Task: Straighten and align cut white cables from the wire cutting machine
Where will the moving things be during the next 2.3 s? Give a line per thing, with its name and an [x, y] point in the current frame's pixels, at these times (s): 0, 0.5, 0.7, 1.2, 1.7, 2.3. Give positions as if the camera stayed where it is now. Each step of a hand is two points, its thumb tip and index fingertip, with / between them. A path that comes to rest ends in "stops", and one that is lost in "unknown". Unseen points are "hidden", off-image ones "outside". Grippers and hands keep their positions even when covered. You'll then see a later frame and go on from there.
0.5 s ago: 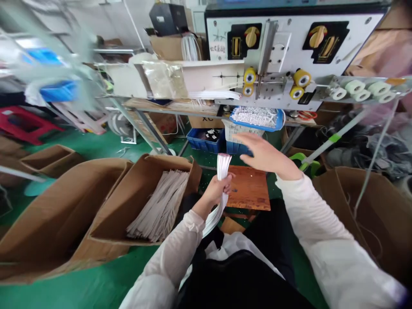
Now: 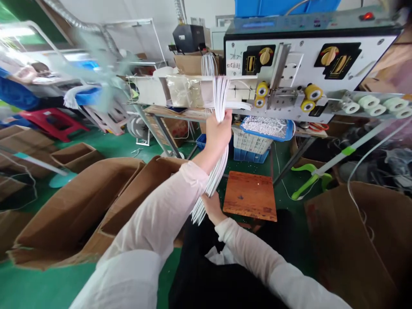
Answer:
large bundle of cut white cables: [219, 154] [239, 127] [244, 127] [231, 129] [216, 141] [205, 149]
right hand: [200, 189]/[200, 190] [234, 180]/[235, 182] [246, 177]/[246, 179] [251, 181]/[251, 182] [253, 183]/[253, 179] [255, 182]/[255, 181]

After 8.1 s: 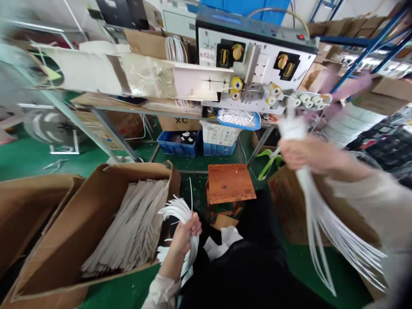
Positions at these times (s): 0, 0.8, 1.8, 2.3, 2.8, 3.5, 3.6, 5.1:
large bundle of cut white cables: [189, 240] [211, 222] [213, 209] [219, 213] [218, 212] [222, 220] [223, 221] [222, 213]
small bundle of cut white cables: [317, 202] [253, 206] [245, 186] stops
left hand: [200, 213]/[193, 221] [219, 205]/[214, 214] [228, 203]/[225, 211] [218, 195]/[227, 208] [218, 197]/[228, 209] [239, 208]/[236, 208] [239, 210]/[235, 206] [223, 198]/[222, 206]
right hand: [264, 159]/[266, 168] [226, 172]/[228, 172] [216, 204]/[219, 208] [221, 194]/[221, 197] unknown

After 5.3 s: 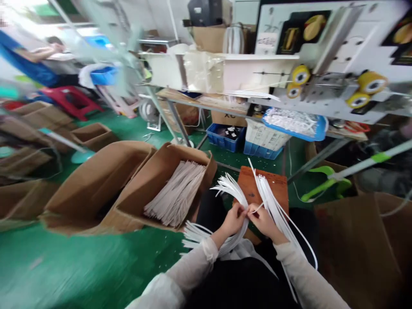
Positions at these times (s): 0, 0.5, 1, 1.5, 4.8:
left hand: [246, 212]/[244, 214] [233, 213]/[235, 214] [243, 209]/[244, 211] [243, 213]/[246, 215] unknown
right hand: [248, 213]/[250, 217] [249, 212]/[253, 217] [244, 214]/[245, 215] [250, 215]/[250, 216] outside

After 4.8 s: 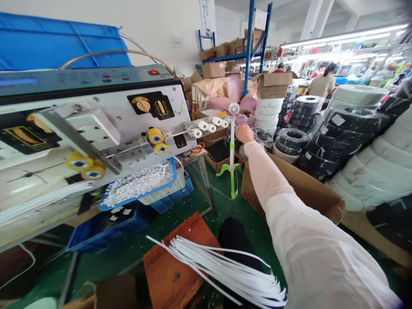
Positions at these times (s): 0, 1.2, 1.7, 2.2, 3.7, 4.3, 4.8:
small bundle of cut white cables: [222, 268] [222, 268] [222, 270] [215, 271] [204, 301] outside outside
right hand: [236, 128]/[236, 128] [318, 178]/[318, 165] [219, 289]/[214, 249] [220, 280]/[214, 276] outside outside [101, 305]/[110, 300]

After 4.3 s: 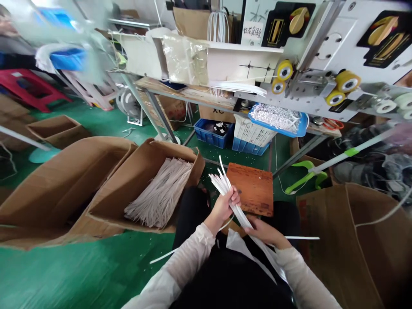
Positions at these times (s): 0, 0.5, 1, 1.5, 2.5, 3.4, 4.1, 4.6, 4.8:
small bundle of cut white cables: [243, 220] [245, 225] [245, 223] [249, 223] [291, 128] [216, 130] [202, 158] [201, 239] [206, 239]
left hand: [234, 188]/[235, 191] [243, 195]/[248, 194] [238, 190]/[240, 193] [246, 193]/[248, 190] outside/[389, 34] [207, 80]/[212, 96] [195, 123]/[193, 132] unknown
right hand: [245, 225]/[242, 222] [236, 164]/[234, 165] [268, 176]/[261, 177] [237, 180]/[240, 185] [253, 171]/[250, 173] [260, 171]/[261, 173] [260, 178]/[259, 176] [263, 208]/[267, 212] [260, 208]/[261, 214]

